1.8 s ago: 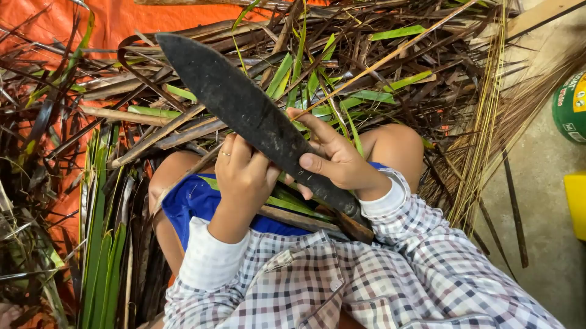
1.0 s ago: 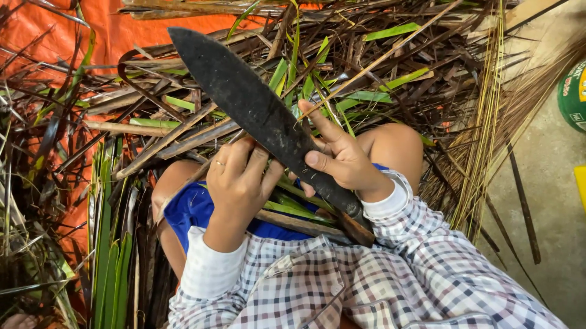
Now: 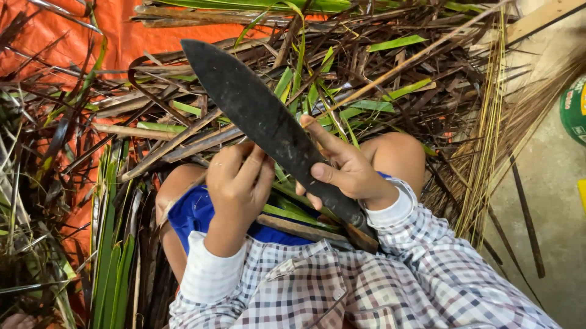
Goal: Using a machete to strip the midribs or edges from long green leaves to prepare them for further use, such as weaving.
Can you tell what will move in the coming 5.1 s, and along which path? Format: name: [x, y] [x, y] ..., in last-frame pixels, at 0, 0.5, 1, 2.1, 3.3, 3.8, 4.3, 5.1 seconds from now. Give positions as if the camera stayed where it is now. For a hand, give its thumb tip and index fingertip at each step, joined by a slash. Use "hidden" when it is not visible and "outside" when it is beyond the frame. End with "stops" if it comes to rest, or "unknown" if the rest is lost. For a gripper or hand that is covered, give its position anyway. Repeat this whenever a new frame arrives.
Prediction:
black machete: [270, 128] [257, 142] [274, 133] [299, 112] [357, 96] [256, 152] [252, 153] [301, 117]
thin palm leaf midrib: [348, 100] [331, 105] [340, 106] [345, 107] [331, 121] [348, 121] [331, 132] [334, 122]
left hand: [267, 150]/[268, 140] [267, 155]/[275, 147] [273, 150]/[283, 161] [265, 153]/[267, 151] [234, 184]/[236, 176] [259, 167]/[272, 166] [259, 171]/[274, 170] [266, 165]/[273, 164]
right hand: [315, 171]/[305, 117] [305, 178]/[292, 133] [319, 178]/[312, 124] [335, 164]/[332, 110] [370, 145]/[378, 87] [306, 190]/[289, 135] [304, 190]/[289, 143] [332, 168]/[328, 110]

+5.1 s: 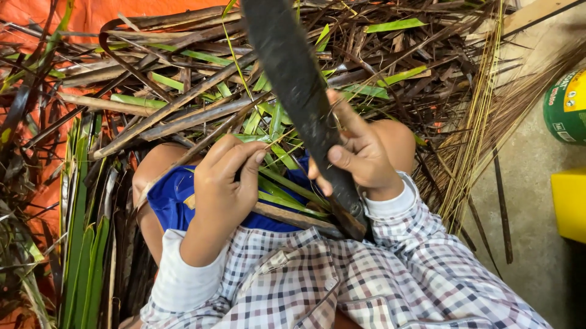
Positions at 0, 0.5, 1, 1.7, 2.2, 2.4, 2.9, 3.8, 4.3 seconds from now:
black machete: [300, 96] [251, 133] [288, 103] [254, 127] [309, 93] [308, 91] [360, 87] [252, 135] [302, 100]
thin palm leaf midrib: [337, 103] [328, 114] [331, 102] [327, 114] [342, 93] [342, 94] [328, 108] [325, 125] [332, 96]
left hand: [260, 148]/[268, 147] [247, 150]/[261, 148] [247, 149]/[257, 148] [245, 147]/[253, 153] [240, 148]/[245, 149] [237, 150]/[243, 149] [219, 165]/[226, 165] [273, 150]/[274, 154] [263, 144]/[270, 143]
right hand: [331, 153]/[331, 90] [300, 178]/[286, 122] [322, 161]/[326, 97] [302, 177]/[290, 118] [330, 146]/[329, 86] [329, 145]/[329, 85] [361, 126]/[373, 70] [301, 184]/[291, 124] [329, 161]/[332, 97]

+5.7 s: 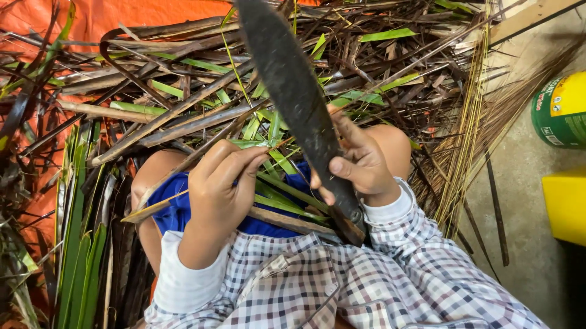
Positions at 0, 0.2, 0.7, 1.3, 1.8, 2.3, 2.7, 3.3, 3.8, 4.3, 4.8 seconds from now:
black machete: [300, 105] [340, 96] [270, 126] [337, 96] [329, 96] [300, 108] [351, 96] [271, 126] [286, 109] [310, 105] [347, 96]
thin palm leaf midrib: [337, 110] [317, 125] [323, 120] [314, 120] [312, 122] [339, 114] [320, 122] [322, 127] [325, 117] [337, 112] [319, 122]
left hand: [262, 152]/[267, 149] [255, 151]/[262, 148] [258, 151]/[264, 154] [250, 148]/[257, 150] [242, 148]/[249, 150] [255, 152]/[259, 151] [241, 158]/[244, 159] [262, 145]/[268, 156] [255, 152]/[260, 153] [262, 151]/[265, 149] [248, 156]/[252, 154]
right hand: [327, 164]/[330, 102] [352, 154]/[363, 92] [314, 179]/[304, 118] [350, 157]/[356, 92] [345, 162]/[351, 94] [332, 173]/[339, 105] [358, 151]/[370, 88] [316, 185]/[312, 120] [317, 172]/[318, 103] [332, 166]/[337, 98] [357, 146]/[370, 88]

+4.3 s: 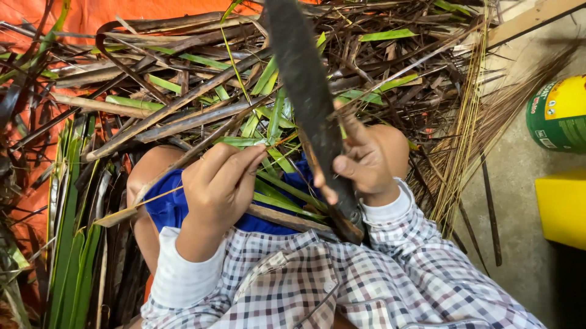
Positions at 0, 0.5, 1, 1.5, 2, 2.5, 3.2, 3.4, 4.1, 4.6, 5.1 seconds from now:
black machete: [311, 102] [349, 93] [361, 92] [366, 93] [367, 94] [366, 94] [382, 94] [378, 93] [381, 94] [389, 93] [396, 93]
thin palm leaf midrib: [339, 110] [320, 119] [325, 119] [314, 128] [304, 139] [299, 145] [291, 152] [290, 152] [268, 146] [247, 137] [229, 149]
left hand: [263, 148]/[266, 146] [249, 152]/[252, 150] [242, 159]/[245, 158] [223, 174]/[231, 175] [208, 193]/[213, 189] [192, 207]/[200, 202] [172, 221]/[179, 219] [169, 225]/[176, 221] [142, 213]/[146, 210] [89, 211]/[91, 210] [28, 230]/[29, 228]
right hand: [332, 164]/[339, 95] [357, 145]/[372, 86] [364, 142]/[383, 85] [365, 138]/[383, 81] [368, 141]/[382, 85] [369, 141]/[385, 87] [380, 134]/[401, 78] [377, 135]/[400, 82] [378, 133]/[400, 77] [385, 125]/[411, 73] [392, 114]/[423, 63]

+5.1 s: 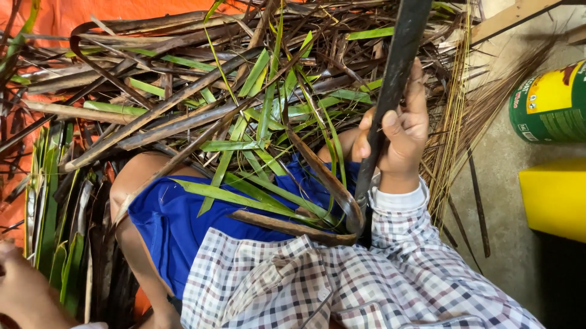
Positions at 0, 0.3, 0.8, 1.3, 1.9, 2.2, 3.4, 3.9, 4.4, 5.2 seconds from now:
black machete: [390, 93] [323, 102] [238, 137] [271, 117] [282, 115] [286, 112] [300, 104] [320, 100] [314, 101] [330, 101]
thin palm leaf midrib: [220, 151] [243, 139] [285, 140] [255, 153] [264, 151] [263, 154] [265, 156] [272, 154] [272, 155] [269, 159]
left hand: [8, 245]/[8, 243] [121, 172]/[128, 169] [234, 154]/[249, 149] [232, 159]/[235, 158] [233, 163]/[236, 163] [227, 170]/[231, 170] [190, 199]/[189, 196] [186, 203]/[187, 196] [189, 206]/[192, 199] [177, 213]/[180, 207]
right hand: [387, 115]/[416, 63] [329, 146]/[347, 80] [285, 184]/[277, 123] [304, 169]/[297, 112] [311, 169]/[307, 110] [313, 166]/[311, 107] [326, 161]/[320, 106] [338, 156]/[337, 101] [335, 159]/[335, 100] [343, 153]/[347, 94]

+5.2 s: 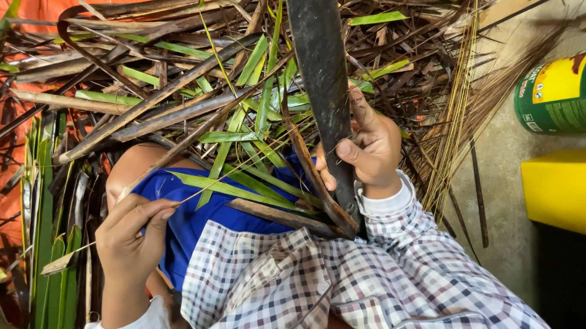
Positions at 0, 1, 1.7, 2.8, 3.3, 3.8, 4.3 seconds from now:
black machete: [329, 91] [335, 91] [333, 92] [343, 92] [353, 94] [354, 74] [326, 80]
thin palm leaf midrib: [266, 152] [257, 150] [253, 152] [246, 156] [244, 158] [282, 136] [295, 130]
left hand: [170, 208]/[173, 201] [152, 209]/[155, 203] [142, 210]/[142, 205] [122, 222]/[122, 221] [124, 227]/[126, 224] [180, 208]/[178, 184] [265, 144]/[270, 142]
right hand: [342, 146]/[347, 83] [346, 145]/[358, 84] [346, 145]/[356, 84] [349, 138]/[367, 79] [355, 133]/[374, 75] [361, 127]/[366, 72] [340, 148]/[358, 80]

